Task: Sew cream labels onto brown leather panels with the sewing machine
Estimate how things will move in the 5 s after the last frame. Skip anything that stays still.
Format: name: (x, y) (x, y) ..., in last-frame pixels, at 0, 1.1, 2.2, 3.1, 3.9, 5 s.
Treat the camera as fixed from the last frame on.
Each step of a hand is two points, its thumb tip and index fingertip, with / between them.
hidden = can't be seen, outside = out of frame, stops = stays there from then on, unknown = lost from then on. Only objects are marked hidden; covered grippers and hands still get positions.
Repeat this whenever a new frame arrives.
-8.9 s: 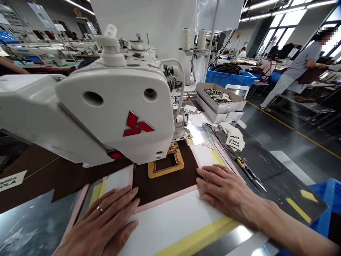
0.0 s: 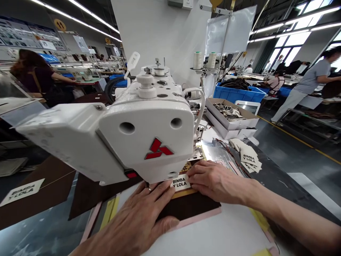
brown leather panel: (188, 199) (179, 205) (178, 205) (177, 205) (172, 195) (159, 212)
cream BIMBA Y LOLA label: (180, 183) (176, 186) (176, 186) (176, 185) (174, 179) (161, 190)
left hand: (173, 222)/(175, 189) (162, 230)/(168, 196) (155, 227)/(163, 202) (154, 224)/(164, 200) (150, 222)/(157, 199) (132, 217)/(143, 200)
right hand: (193, 186)/(191, 188) (184, 192)/(179, 196) (183, 192)/(182, 198) (182, 193)/(179, 195) (180, 185)/(175, 184) (177, 211)/(174, 197)

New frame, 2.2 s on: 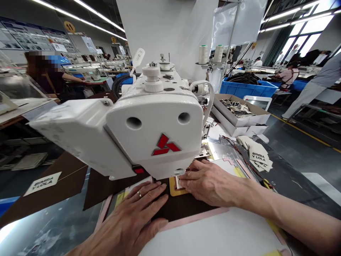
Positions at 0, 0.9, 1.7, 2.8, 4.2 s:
brown leather panel: (184, 201) (184, 201) (178, 190) (167, 206) (175, 204)
cream BIMBA Y LOLA label: (182, 182) (183, 181) (180, 176) (167, 186) (174, 183)
left hand: (162, 221)/(169, 197) (161, 218)/(170, 196) (157, 216)/(164, 194) (140, 210)/(151, 195) (165, 206)/(177, 187)
right hand: (189, 189)/(188, 194) (188, 189)/(185, 191) (186, 181)/(181, 180) (184, 206)/(180, 193) (184, 203)/(184, 195)

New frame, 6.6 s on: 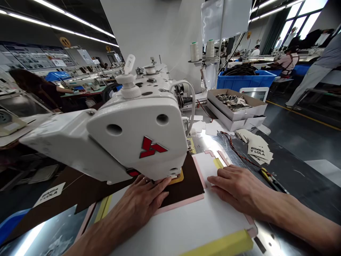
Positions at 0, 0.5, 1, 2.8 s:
brown leather panel: (178, 187) (177, 192) (183, 196) (157, 239)
cream BIMBA Y LOLA label: (170, 178) (178, 178) (178, 178) (136, 241)
left hand: (162, 194)/(172, 177) (140, 216)/(147, 193) unknown
right hand: (214, 186)/(210, 186) (217, 184)/(212, 183) (216, 200)/(209, 187) (207, 238)/(195, 233)

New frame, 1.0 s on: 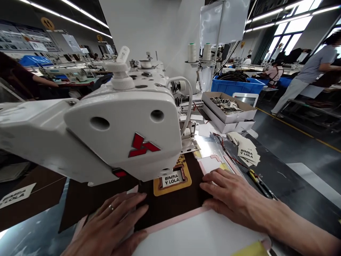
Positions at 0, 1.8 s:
brown leather panel: (173, 198) (142, 245)
cream BIMBA Y LOLA label: (172, 178) (118, 252)
right hand: (206, 202)/(199, 189) (196, 241)/(184, 237)

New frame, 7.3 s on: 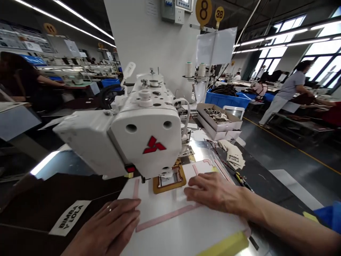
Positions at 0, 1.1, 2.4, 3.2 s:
small white backing sheet: (178, 189) (170, 179) stops
left hand: (132, 224)/(140, 213) (167, 236)/(164, 199) (167, 237)/(165, 198) (167, 234)/(168, 194)
right hand: (195, 193)/(189, 192) (188, 249)/(177, 196) (191, 240)/(179, 192) (189, 240)/(177, 190)

